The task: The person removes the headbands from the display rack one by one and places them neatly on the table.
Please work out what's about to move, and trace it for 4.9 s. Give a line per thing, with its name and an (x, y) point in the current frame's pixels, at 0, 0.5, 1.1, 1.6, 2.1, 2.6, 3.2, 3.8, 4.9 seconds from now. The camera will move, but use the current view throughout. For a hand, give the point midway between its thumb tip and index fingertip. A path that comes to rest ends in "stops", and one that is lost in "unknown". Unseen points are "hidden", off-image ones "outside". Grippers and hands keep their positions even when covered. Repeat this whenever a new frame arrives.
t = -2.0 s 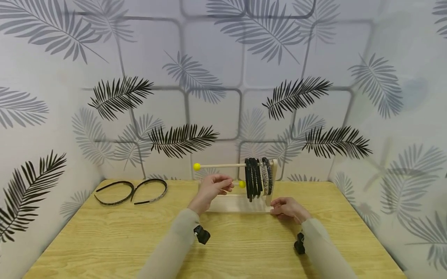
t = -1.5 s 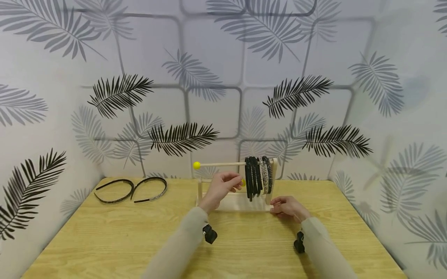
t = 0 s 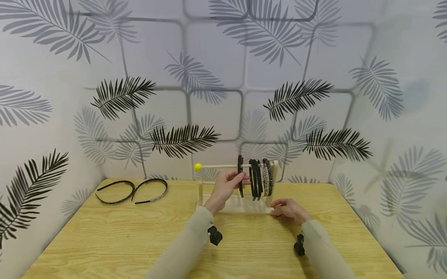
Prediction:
black toothed headband: (240, 174) (233, 173) (219, 172) (210, 168) (200, 166) (187, 174) (185, 186) (186, 188) (183, 191)
left hand: (246, 171) (235, 172) (218, 169) (206, 163) (198, 162) (195, 165) (196, 177) (199, 185) (198, 193)

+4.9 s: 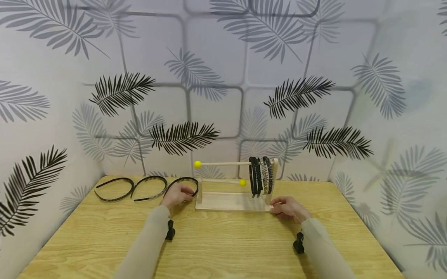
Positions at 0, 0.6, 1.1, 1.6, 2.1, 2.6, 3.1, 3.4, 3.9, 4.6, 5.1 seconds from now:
left hand: (197, 191) (196, 192) (196, 189) (195, 181) (200, 181) (208, 181) (215, 182) (221, 182) (232, 183) (250, 180) (254, 175)

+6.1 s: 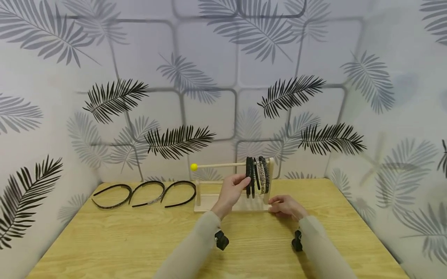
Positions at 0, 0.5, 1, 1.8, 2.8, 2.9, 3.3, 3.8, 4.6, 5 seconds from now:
black toothed headband: (249, 176) (235, 175) (228, 174) (212, 171) (199, 170) (197, 170) (191, 170) (181, 176) (162, 188) (151, 193)
left hand: (250, 173) (239, 170) (232, 171) (213, 169) (195, 167) (194, 167) (190, 168) (184, 173) (166, 184) (156, 187)

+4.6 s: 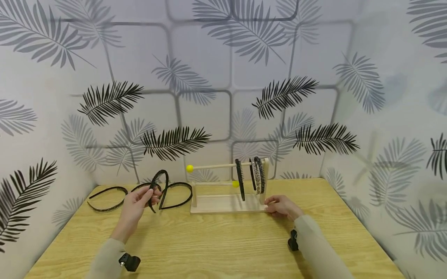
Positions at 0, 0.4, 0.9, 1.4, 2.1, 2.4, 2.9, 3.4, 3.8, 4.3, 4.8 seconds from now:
black toothed headband: (159, 189) (147, 194) (133, 202) (117, 214) (107, 221) (102, 224) (96, 228) (95, 228) stops
left hand: (163, 185) (152, 188) (142, 193) (126, 201) (120, 209) (123, 215) (120, 226) (121, 227) (120, 226) (119, 218) (134, 211)

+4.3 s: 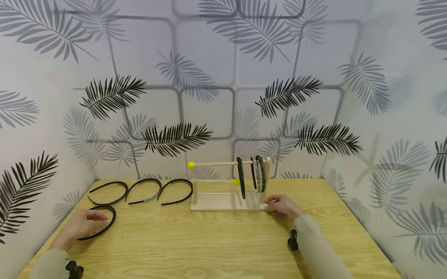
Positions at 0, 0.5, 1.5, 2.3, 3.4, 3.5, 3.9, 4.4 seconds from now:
left hand: (119, 213) (134, 207) (166, 191) (193, 183) (220, 183) (222, 182) (228, 178) (234, 172)

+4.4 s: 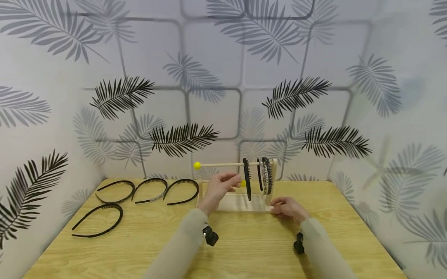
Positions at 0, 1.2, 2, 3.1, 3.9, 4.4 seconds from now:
black toothed headband: (247, 178) (246, 177) (235, 173) (211, 173) (203, 171) (193, 171)
left hand: (241, 173) (252, 174) (239, 174) (216, 173) (204, 169) (199, 170)

